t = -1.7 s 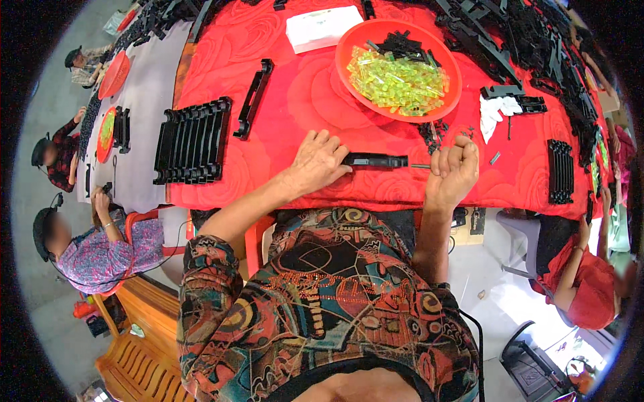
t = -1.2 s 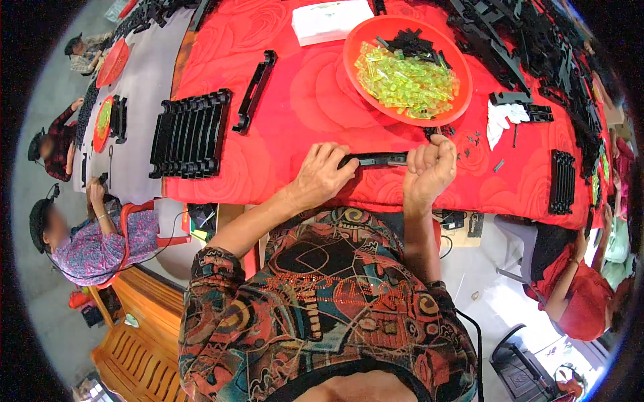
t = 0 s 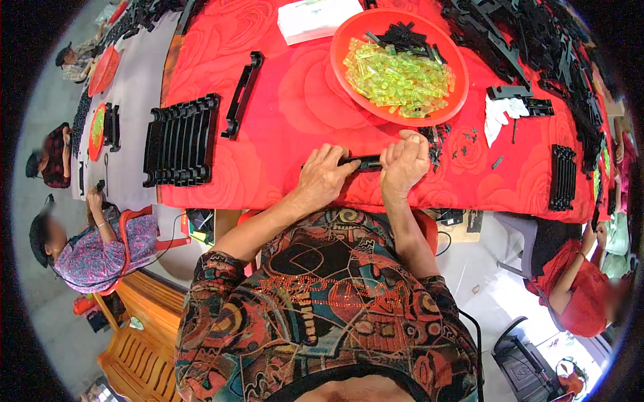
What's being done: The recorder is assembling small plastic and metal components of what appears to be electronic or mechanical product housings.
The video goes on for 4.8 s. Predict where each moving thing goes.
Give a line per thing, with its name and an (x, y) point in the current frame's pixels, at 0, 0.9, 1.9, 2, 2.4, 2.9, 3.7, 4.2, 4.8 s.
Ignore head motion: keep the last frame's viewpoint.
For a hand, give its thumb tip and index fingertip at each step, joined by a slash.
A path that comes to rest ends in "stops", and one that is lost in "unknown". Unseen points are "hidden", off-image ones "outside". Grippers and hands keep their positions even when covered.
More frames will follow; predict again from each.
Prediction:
long black plastic housing: (358, 163) (349, 169) (151, 153) stops
long black plastic housing: (241, 94) (241, 94) (241, 94) (241, 94) (241, 94) (242, 92) (318, 150) (345, 139) (335, 141)
thin metal hand tool: (392, 161) (405, 156) (373, 171) (373, 171) (373, 172) (371, 172) (382, 174) (372, 177) (370, 175)
left hand: (344, 173)/(355, 163) (338, 180)/(340, 173) (165, 150)/(160, 150) (165, 150)/(159, 150) (166, 150)/(159, 149) (230, 115)/(220, 111) (301, 162)/(304, 141) (323, 152)/(330, 128) (346, 83)/(345, 72)
right hand: (416, 134)/(402, 134) (434, 131)/(421, 130) (389, 133)/(381, 135) (388, 133)/(381, 135) (389, 131)/(381, 135) (388, 132)/(379, 136) (410, 136)/(399, 137) (376, 139)/(369, 143) (379, 138)/(373, 140)

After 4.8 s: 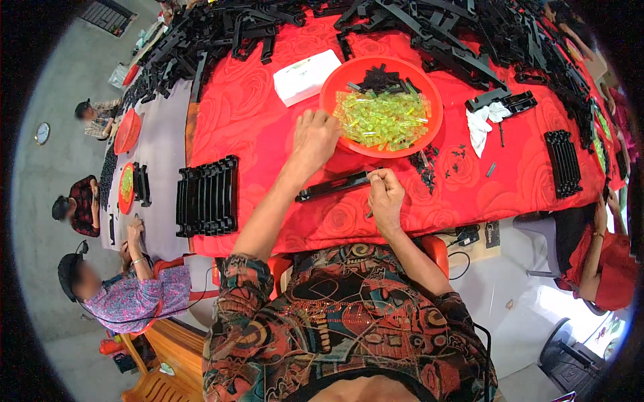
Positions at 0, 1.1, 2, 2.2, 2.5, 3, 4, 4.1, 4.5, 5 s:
long black plastic housing: (338, 185) (339, 185) (356, 197) (357, 196) (357, 196) (356, 195) (355, 194) (354, 195) (358, 198) (361, 203)
thin metal hand tool: (373, 209) (365, 223) hidden hidden hidden hidden hidden hidden hidden (370, 201)
small yellow-green level vial: hidden (342, 201) (353, 190) (356, 191) (357, 193) (356, 193) (358, 195) (359, 196) (359, 196) (363, 200)
left hand: (337, 133)/(335, 123) (331, 204)/(328, 204) (344, 209)/(342, 193) (344, 208)/(339, 192) (343, 209)/(338, 194) (343, 208)/(348, 196) (345, 208)/(347, 198) (345, 207)/(347, 199) (346, 209)/(348, 202) (351, 214)/(354, 206)
right hand: (375, 175)/(370, 178) (351, 196)/(350, 194) (364, 187)/(369, 185) (368, 187)/(373, 187) (369, 189)/(374, 189) (364, 188)/(368, 186) (354, 202)/(362, 198) (353, 202)/(362, 199) (382, 184)/(381, 177) (387, 180)/(370, 185)

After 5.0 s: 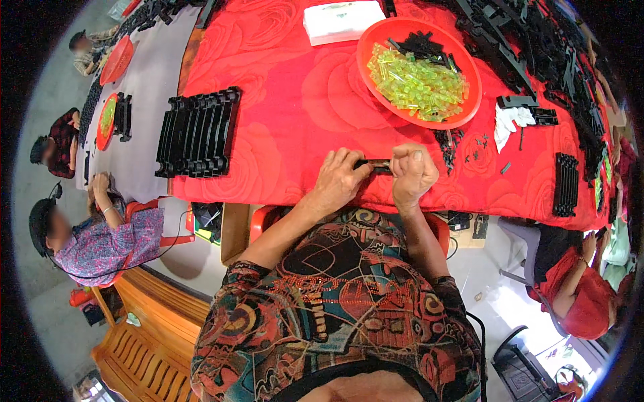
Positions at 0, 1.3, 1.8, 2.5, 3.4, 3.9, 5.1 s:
thin metal hand tool: (393, 167) (371, 160) (400, 163) (394, 162) (416, 166) (438, 178) (440, 174)
left hand: (362, 176)/(367, 167) (361, 177)/(367, 166) (363, 176)/(368, 164) (363, 174)/(370, 163) (359, 175)/(366, 159) (372, 171)/(384, 157) (342, 174)/(353, 145)
right hand: (418, 150)/(397, 149) (382, 140)/(369, 151) (434, 142)/(409, 149) (418, 136)/(397, 146) (448, 149)/(424, 154) (479, 149)/(452, 152) (485, 144)/(461, 149)

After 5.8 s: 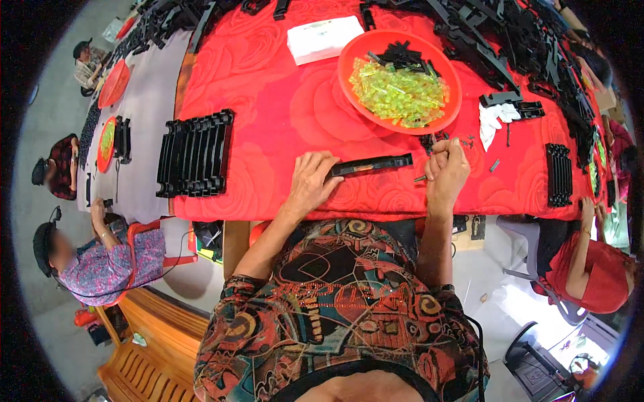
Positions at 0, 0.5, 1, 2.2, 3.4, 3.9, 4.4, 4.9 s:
thin metal hand tool: (428, 176) hidden hidden hidden hidden hidden (399, 184) hidden
small black plastic cover strip: hidden hidden hidden hidden hidden (423, 81) (372, 162) (368, 183)
left hand: (339, 181)/(336, 158) (341, 179)/(338, 161) (342, 180)/(339, 161) (341, 179)/(339, 160) (342, 178)/(338, 160) (344, 177)/(341, 159) (362, 175)/(355, 162) (357, 190)/(356, 190)
right hand: (456, 138)/(437, 148) (420, 109)/(426, 114) (437, 113)/(440, 114) (420, 118)/(417, 118) (406, 70)/(416, 63) (434, 73)/(430, 77) (385, 147)/(380, 152) (380, 176)/(381, 179)

